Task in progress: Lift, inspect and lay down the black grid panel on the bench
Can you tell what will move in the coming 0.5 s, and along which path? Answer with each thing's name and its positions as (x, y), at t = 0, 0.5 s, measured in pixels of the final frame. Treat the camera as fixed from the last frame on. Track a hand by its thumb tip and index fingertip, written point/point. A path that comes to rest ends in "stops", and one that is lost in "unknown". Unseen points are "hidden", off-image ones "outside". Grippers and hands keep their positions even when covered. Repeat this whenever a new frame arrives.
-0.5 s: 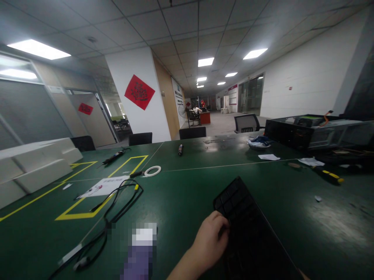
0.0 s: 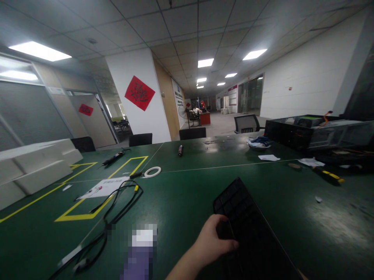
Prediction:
black grid panel: (251, 233) (238, 226)
left hand: (234, 243)/(228, 221) (221, 228)/(215, 215)

